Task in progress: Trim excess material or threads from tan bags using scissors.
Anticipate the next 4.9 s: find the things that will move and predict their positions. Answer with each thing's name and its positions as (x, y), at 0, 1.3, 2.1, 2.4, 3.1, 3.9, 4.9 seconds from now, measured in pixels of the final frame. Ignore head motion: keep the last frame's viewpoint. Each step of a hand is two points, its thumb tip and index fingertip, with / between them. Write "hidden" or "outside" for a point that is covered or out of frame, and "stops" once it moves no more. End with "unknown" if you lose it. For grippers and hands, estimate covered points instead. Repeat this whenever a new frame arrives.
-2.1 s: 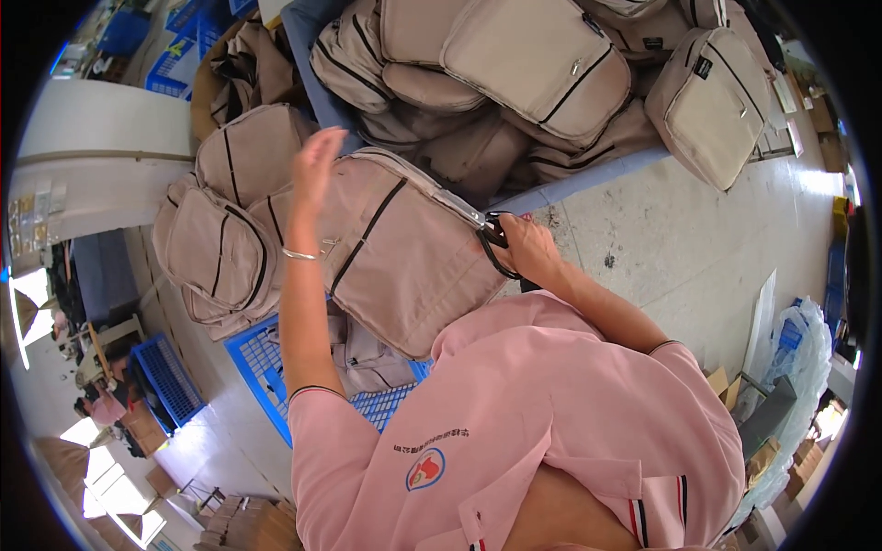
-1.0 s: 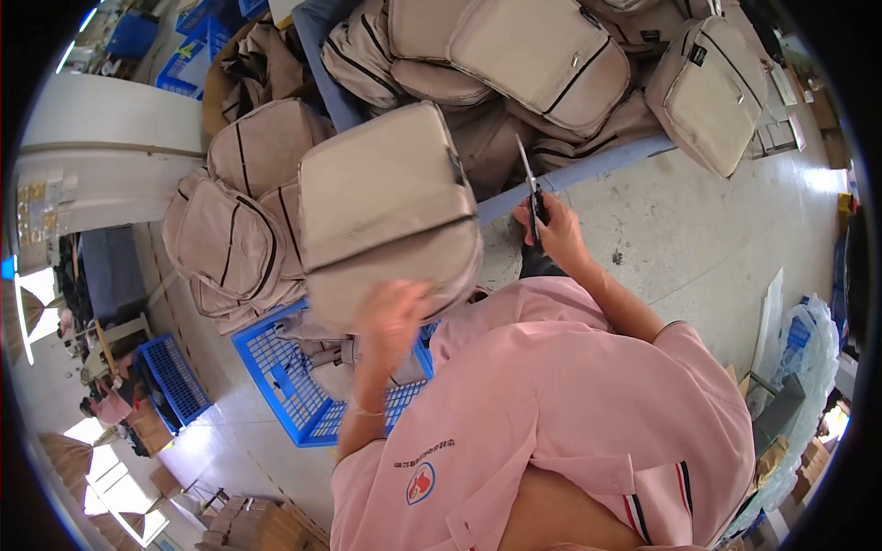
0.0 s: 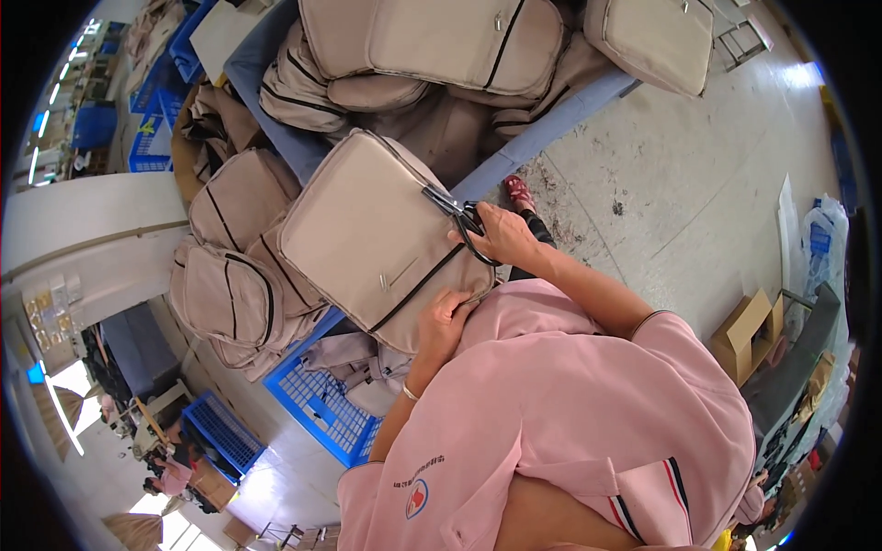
black-handled scissors: (463, 216) (435, 232) (539, 177) (611, 163) (559, 131) (476, 218) (473, 202)
tan zippered bag: (383, 237) (328, 473) (366, 397) stops
tan zippered bag: (466, 34) (466, 34) (466, 34) (466, 34) (408, 203) (395, 244) (384, 247)
left hand: (473, 304)/(468, 299) (319, 488)/(324, 488) (404, 188)/(409, 188) (461, 94)/(461, 102) (352, 261)/(354, 245) (370, 303)/(367, 297) (360, 322)/(362, 311)
right hand: (455, 237)/(485, 222) (435, 245)/(452, 249) (534, 196)/(547, 195) (601, 173)/(609, 178) (549, 142)/(551, 150) (470, 240)/(500, 220) (461, 221)/(486, 219)

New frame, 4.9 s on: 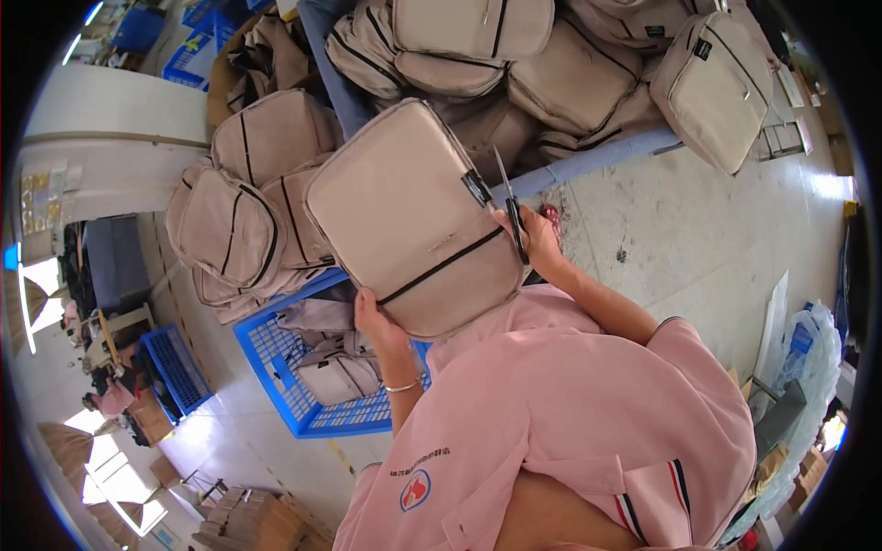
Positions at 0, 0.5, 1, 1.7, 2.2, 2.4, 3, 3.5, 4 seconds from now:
black-handled scissors: (511, 204) (555, 176) (476, 156) (451, 173) (460, 165) (507, 143) (534, 208) (521, 196) (521, 202)
tan zippered bag: (413, 220) (363, 233) (353, 231) (352, 232) (350, 231) (338, 239) (425, 221) (435, 215) (435, 217)
left hand: (364, 288)/(368, 278) (280, 287)/(283, 281) (275, 285)/(275, 278) (278, 291)/(280, 286) (276, 297)/(279, 292) (253, 309)/(250, 302) (439, 142)/(439, 141) (460, 142)/(459, 142) (463, 145)/(459, 146)
right hand: (497, 218)/(517, 224) (540, 176)/(546, 197) (461, 168)/(475, 176) (437, 184)/(464, 188) (451, 177)/(467, 184) (490, 151)/(491, 167) (522, 224)/(541, 214) (512, 218)/(541, 198) (512, 220)/(542, 210)

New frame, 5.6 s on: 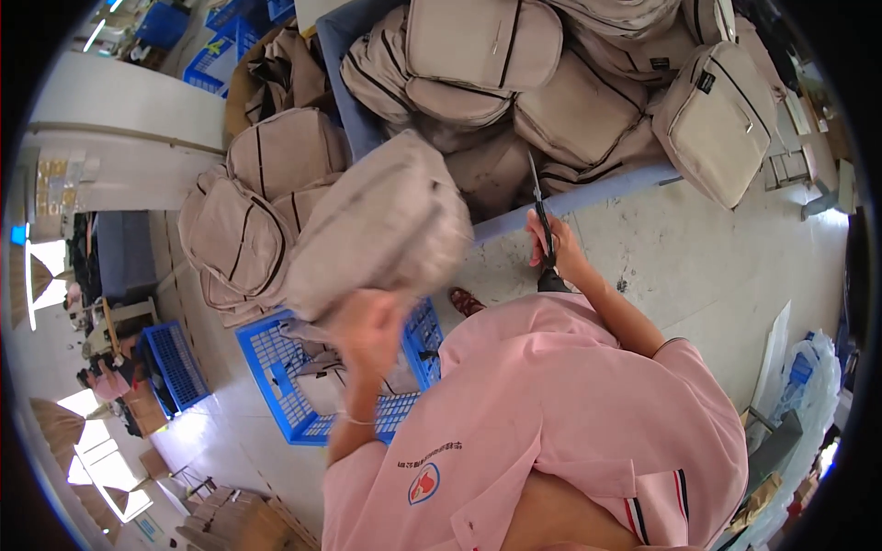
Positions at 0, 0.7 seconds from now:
black-handled scissors: (540, 209) (502, 231)
tan zippered bag: (382, 234) (413, 238)
left hand: (397, 302)/(392, 301) (416, 314)/(402, 307)
right hand: (531, 215)/(536, 239) (495, 254)/(507, 251)

